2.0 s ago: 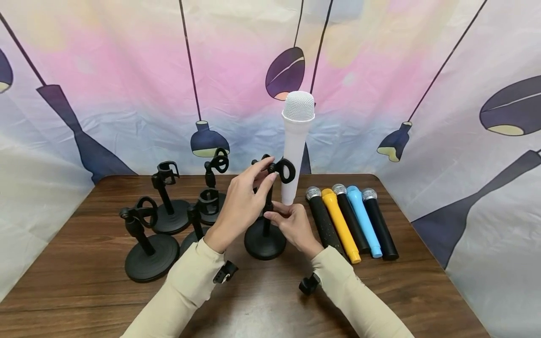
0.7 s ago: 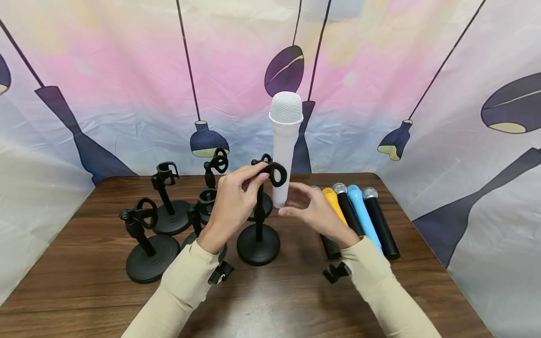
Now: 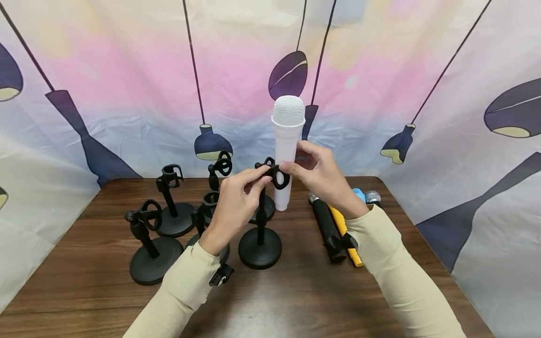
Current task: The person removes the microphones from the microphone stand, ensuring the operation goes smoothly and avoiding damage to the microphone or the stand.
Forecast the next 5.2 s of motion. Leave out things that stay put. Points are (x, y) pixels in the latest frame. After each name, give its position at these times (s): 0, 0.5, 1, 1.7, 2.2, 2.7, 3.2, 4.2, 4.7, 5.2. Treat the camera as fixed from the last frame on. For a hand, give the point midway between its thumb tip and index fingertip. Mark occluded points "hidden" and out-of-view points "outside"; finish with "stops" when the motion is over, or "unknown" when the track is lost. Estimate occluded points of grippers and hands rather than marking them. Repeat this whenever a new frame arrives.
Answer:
white microphone: (286, 151) (285, 149) (286, 144) (288, 138) (291, 132) (293, 125) (294, 119) (316, 92) (333, 94) (335, 121)
left hand: (265, 172) (265, 173) (265, 173) (266, 172) (266, 172) (266, 172) (266, 172) (267, 172) (266, 170) (260, 192)
right hand: (274, 157) (275, 159) (277, 156) (278, 155) (279, 153) (280, 151) (280, 147) (291, 128) (306, 125) (313, 144)

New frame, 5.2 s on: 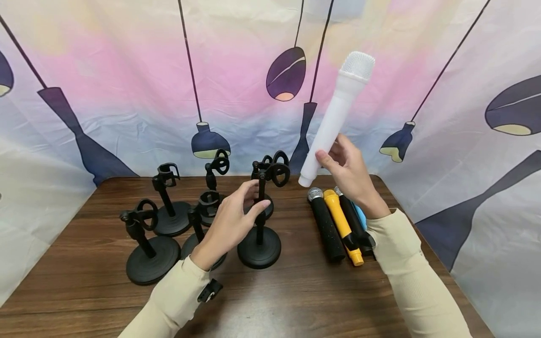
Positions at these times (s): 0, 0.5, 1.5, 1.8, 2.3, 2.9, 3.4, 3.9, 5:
white microphone: (334, 119) (322, 155) (306, 213) (306, 219) stops
left hand: (258, 191) (256, 211) (260, 225) (259, 225) (253, 225) (252, 229) (254, 231) (255, 227) (254, 226)
right hand: (312, 143) (308, 174) (300, 228) (300, 234) (299, 236) (297, 229) (266, 217) (246, 215) (245, 211)

